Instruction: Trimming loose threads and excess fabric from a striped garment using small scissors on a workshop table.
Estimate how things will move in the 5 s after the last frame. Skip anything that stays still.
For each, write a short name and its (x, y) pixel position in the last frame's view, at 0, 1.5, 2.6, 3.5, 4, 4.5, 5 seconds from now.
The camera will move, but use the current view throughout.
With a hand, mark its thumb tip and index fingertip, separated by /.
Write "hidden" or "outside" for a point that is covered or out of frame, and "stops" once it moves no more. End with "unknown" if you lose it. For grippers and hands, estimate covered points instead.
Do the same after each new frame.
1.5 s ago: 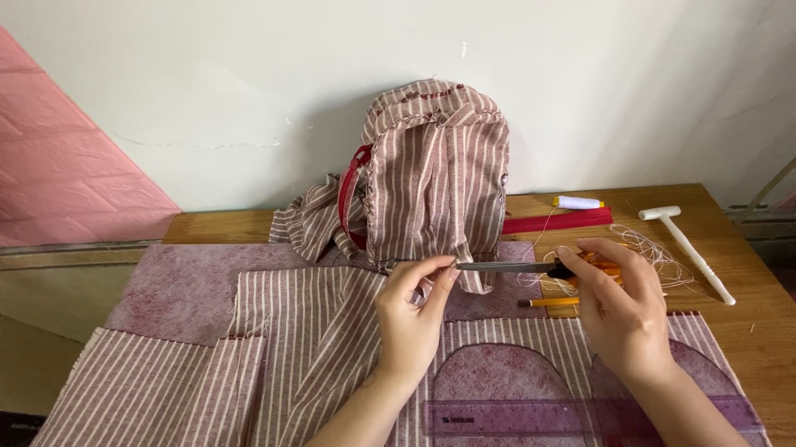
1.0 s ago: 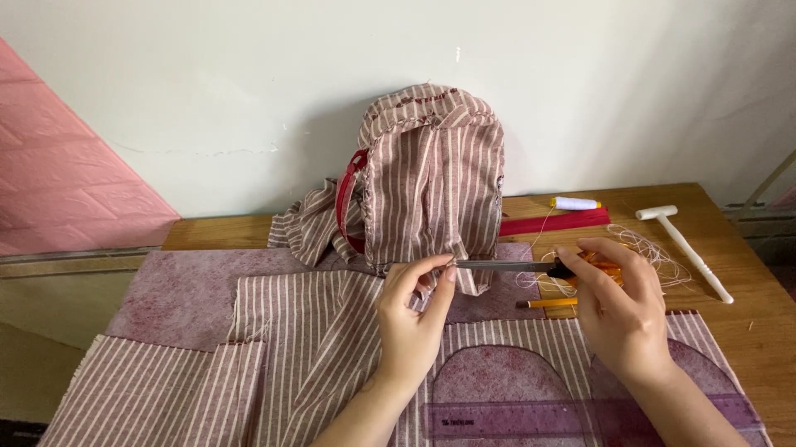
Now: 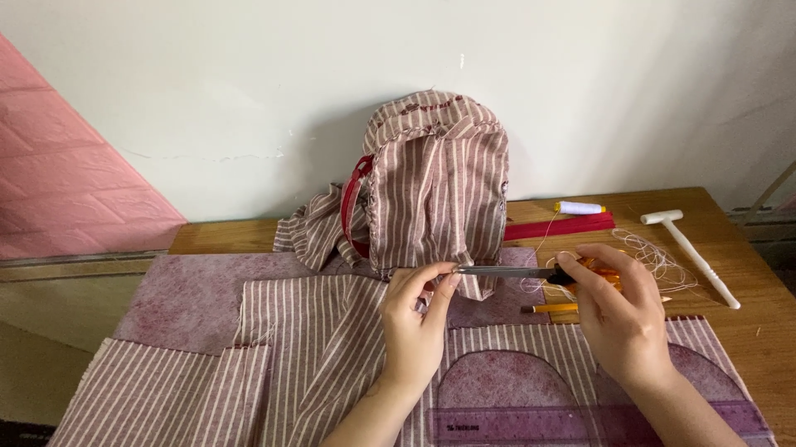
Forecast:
right hand: (590, 275)/(565, 258) (577, 282)/(556, 258) (569, 289)/(547, 261) (580, 282)/(558, 259) stops

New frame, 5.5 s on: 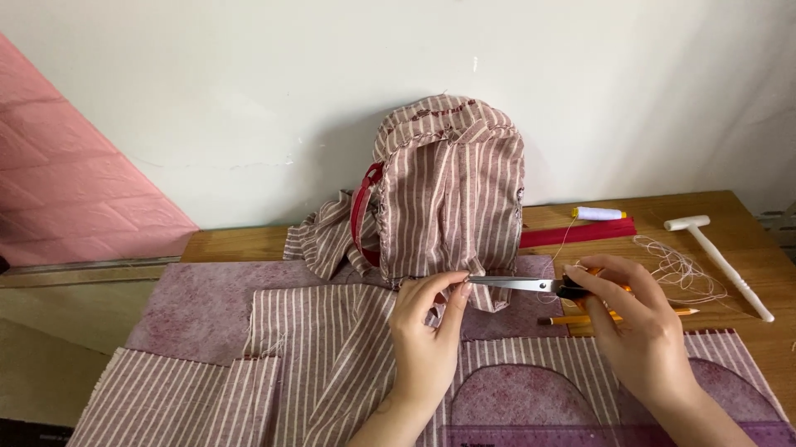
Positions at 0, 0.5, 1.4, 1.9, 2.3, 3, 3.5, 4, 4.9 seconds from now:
orange-and-black-handled scissors: (553, 287) (555, 286) (554, 286) (571, 271) (563, 279) (558, 280) (577, 299) (559, 309) (557, 304)
left hand: (466, 291)/(462, 272) (467, 291)/(462, 272) (469, 293)/(464, 273) (471, 293)/(462, 272) (467, 293)/(460, 271) (473, 297)/(464, 271) (483, 301)/(481, 274) (477, 300)/(472, 271) (484, 301)/(474, 268)
right hand: (594, 295)/(572, 269) (593, 294)/(571, 266) (593, 296)/(570, 267) (588, 296)/(593, 255) (582, 301)/(579, 260) (569, 311)/(571, 266) (556, 324)/(574, 281) (595, 327)/(557, 290) (596, 326)/(549, 285)

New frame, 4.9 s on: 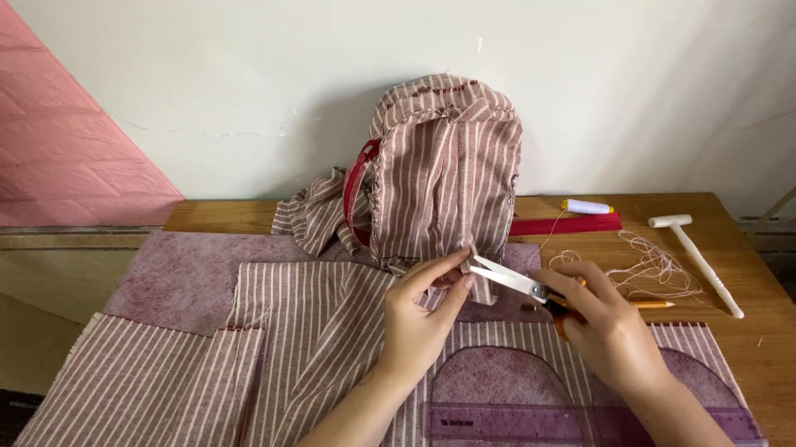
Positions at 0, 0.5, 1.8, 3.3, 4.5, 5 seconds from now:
left hand: (472, 285)/(465, 252) (462, 278)/(459, 255) (458, 277)/(454, 253) (453, 275)/(452, 254) stops
right hand: (577, 316)/(536, 274) (558, 308)/(537, 264) (559, 299)/(538, 269) (569, 296)/(544, 267) (569, 296)/(552, 269) (568, 296)/(551, 270)

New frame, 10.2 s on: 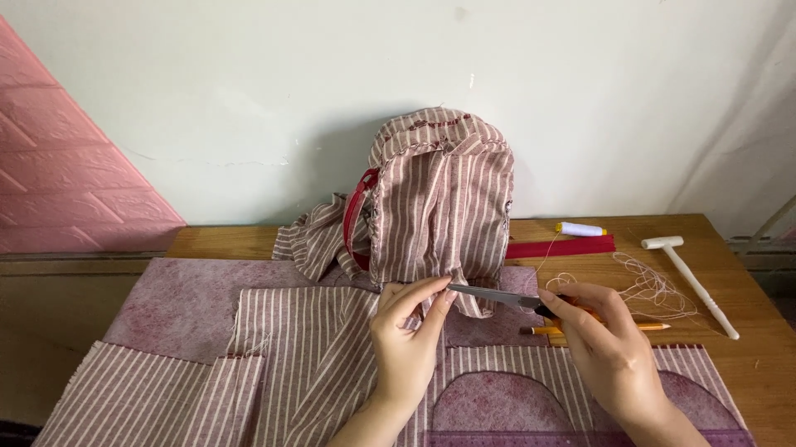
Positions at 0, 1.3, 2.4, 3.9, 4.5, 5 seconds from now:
right hand: (565, 316)/(544, 295) (566, 316)/(544, 295) (566, 315)/(543, 293) (573, 309)/(564, 289) (564, 317)/(543, 295) (567, 315)/(547, 290)

